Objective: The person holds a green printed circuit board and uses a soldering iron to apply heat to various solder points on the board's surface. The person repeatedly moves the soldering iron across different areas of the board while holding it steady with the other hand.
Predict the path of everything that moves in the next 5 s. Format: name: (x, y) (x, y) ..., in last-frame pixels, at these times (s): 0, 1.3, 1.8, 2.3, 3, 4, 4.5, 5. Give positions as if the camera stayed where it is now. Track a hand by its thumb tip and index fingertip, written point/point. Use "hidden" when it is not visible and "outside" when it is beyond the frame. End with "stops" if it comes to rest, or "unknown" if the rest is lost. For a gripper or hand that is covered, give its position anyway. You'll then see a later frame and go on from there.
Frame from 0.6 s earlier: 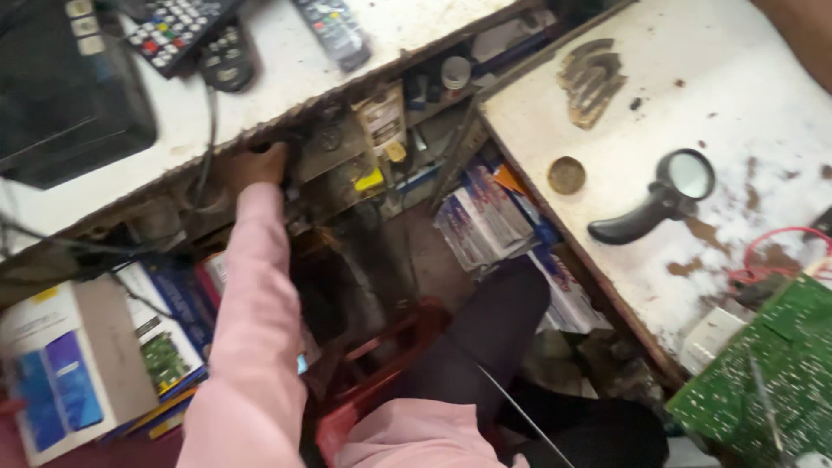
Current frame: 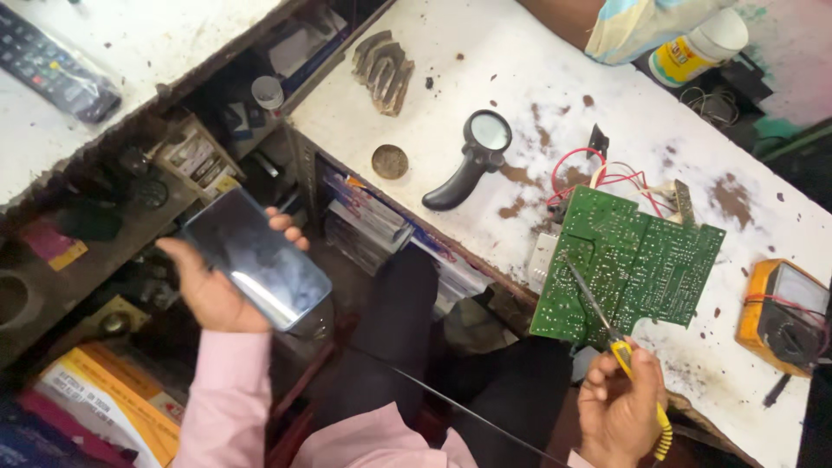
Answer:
blue smartphone: (256, 259) (314, 232) (333, 229) (300, 191) (269, 106) (81, 256) hidden hidden
yellow-handled soldering iron: (619, 344) (605, 358) (661, 395) (708, 426) (721, 442) (663, 406) (631, 386) (591, 353)
left hand: (154, 237)/(262, 209) (216, 218)/(321, 204) (240, 204)/(349, 186) (259, 175)/(287, 165) (298, 146)/(295, 136) outside/(23, 217) unknown
right hand: (646, 355)/(631, 346) (629, 374)/(621, 362) (682, 397)/(666, 395) (738, 441)/(711, 440) (754, 467)/(723, 461) unknown

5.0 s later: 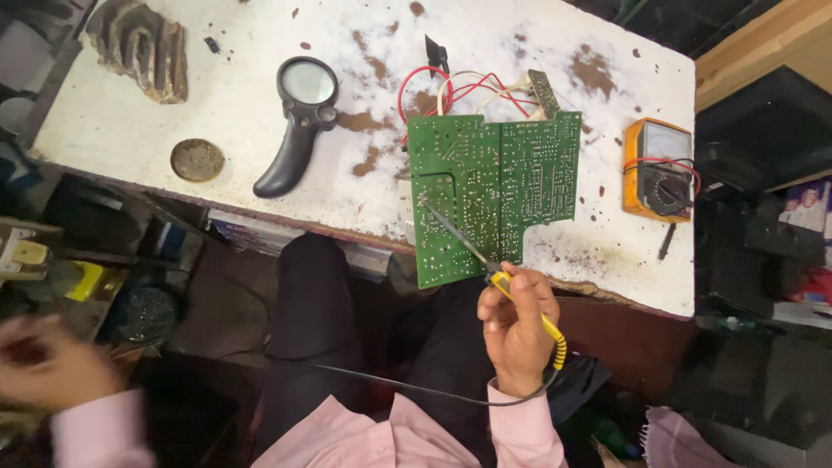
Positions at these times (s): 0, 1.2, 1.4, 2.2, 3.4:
yellow-handled soldering iron: (498, 276) (493, 274) (490, 281) (604, 319) (494, 273)
right hand: (525, 281)/(511, 271) (513, 278)/(501, 272) (503, 291)/(501, 277) (620, 324)/(604, 324) (512, 278)/(502, 271)

